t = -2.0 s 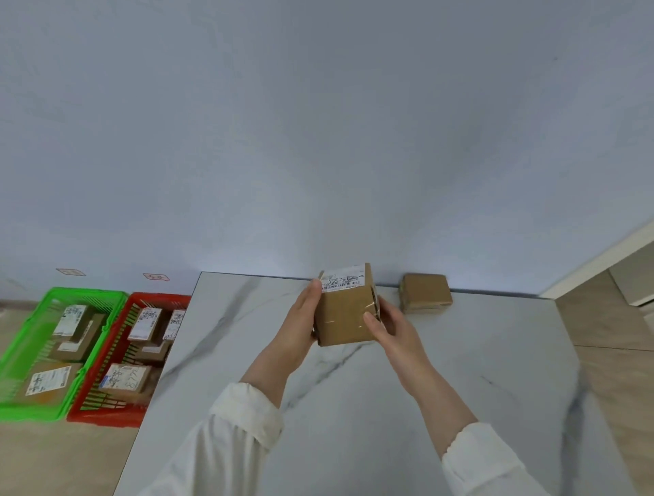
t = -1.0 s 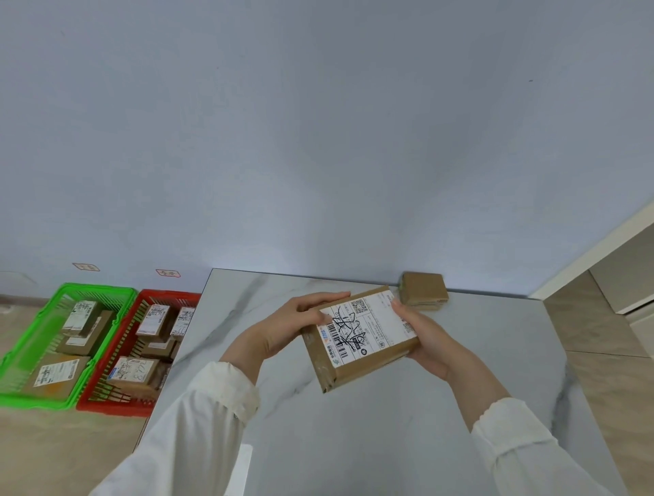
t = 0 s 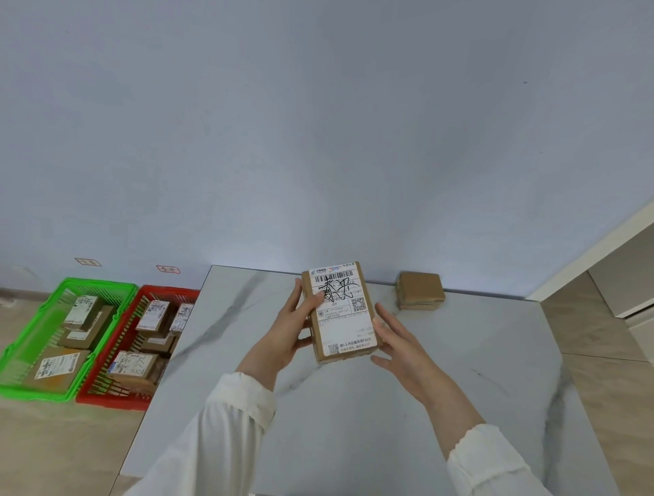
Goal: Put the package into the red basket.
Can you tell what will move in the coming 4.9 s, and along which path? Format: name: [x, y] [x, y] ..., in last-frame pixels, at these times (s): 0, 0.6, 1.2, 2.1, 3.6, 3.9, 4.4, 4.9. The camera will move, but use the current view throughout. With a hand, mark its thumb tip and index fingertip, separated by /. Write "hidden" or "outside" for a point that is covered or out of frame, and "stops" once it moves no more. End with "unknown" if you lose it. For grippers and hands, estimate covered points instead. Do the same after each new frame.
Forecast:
cardboard package labeled 泰安: [340, 312] [358, 289] [352, 292] [24, 395] [153, 350] [169, 364] [172, 365] [175, 365]
left hand: [326, 292]/[310, 276] [331, 300]/[332, 286] [326, 303]/[326, 292] outside/[2, 401] [137, 352]/[142, 347] [155, 366]/[159, 360] [158, 373]/[159, 362] [174, 359]/[185, 347]
right hand: [368, 321]/[370, 303] [374, 307]/[384, 286] [373, 306]/[379, 289] [46, 399]/[66, 374] [151, 354]/[163, 352] [170, 367]/[181, 366] [166, 375]/[180, 365] [167, 363]/[184, 355]

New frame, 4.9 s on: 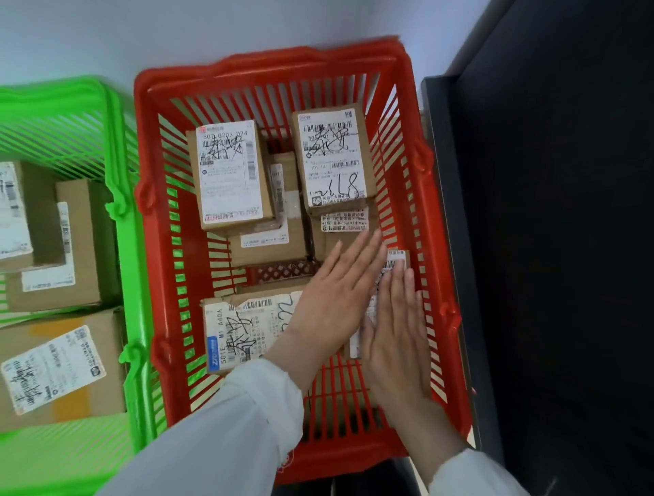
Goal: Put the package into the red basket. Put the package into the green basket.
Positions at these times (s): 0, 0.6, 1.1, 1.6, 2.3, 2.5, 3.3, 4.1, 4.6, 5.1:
cardboard package labeled 泰安: [380, 300] [385, 334] stops
left hand: [368, 284]/[378, 243] [387, 319]/[376, 237] unknown
right hand: [371, 306]/[395, 268] [412, 380]/[427, 294] unknown

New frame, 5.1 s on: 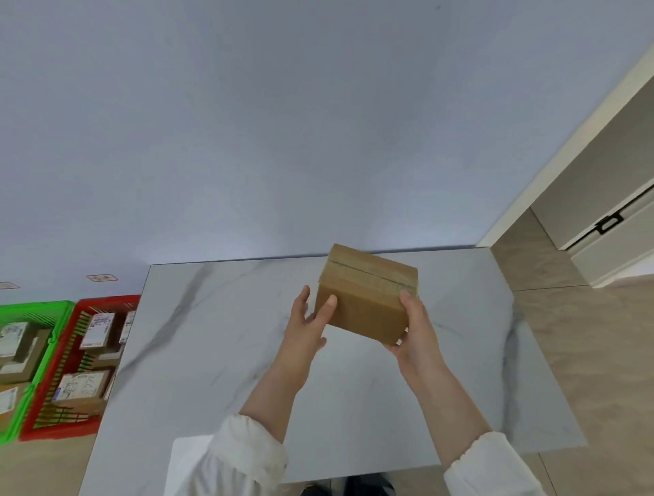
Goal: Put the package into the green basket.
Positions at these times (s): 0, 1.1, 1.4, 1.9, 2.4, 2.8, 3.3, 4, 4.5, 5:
cardboard package labeled 青岛: [367, 294] [353, 331] [356, 334] [349, 339] [364, 339] [367, 304] [365, 294] [170, 392] outside outside
left hand: [338, 297]/[312, 280] [342, 343]/[316, 315] [319, 338]/[281, 315] [314, 345]/[311, 341] [337, 372]/[331, 355] [339, 347]/[326, 304] [329, 342]/[319, 293] [106, 461]/[113, 414] outside outside
right hand: [400, 291]/[396, 284] [379, 380]/[427, 338] [392, 365]/[395, 332] [413, 353]/[411, 328] [384, 377]/[398, 334] [390, 347]/[409, 305] [387, 337]/[402, 293] [182, 432]/[208, 373] outside outside

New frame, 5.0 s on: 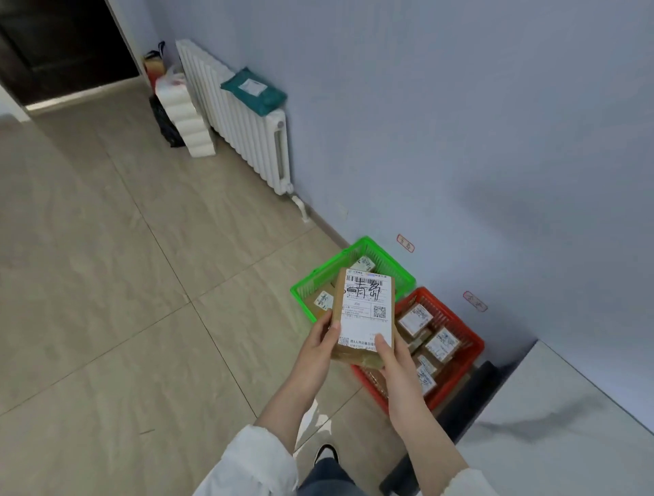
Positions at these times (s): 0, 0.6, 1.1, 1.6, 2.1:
cardboard package labeled 青岛: [364, 317] [355, 227] [352, 247] [329, 283] [324, 297]
left hand: [342, 320]/[338, 306] [340, 228]/[337, 221] [348, 234]/[344, 229] [320, 276]/[317, 274] [314, 290]/[313, 287]
right hand: [372, 336]/[378, 315] [356, 238]/[369, 243] [356, 254]/[366, 258] [339, 290]/[345, 292] [334, 300]/[341, 300]

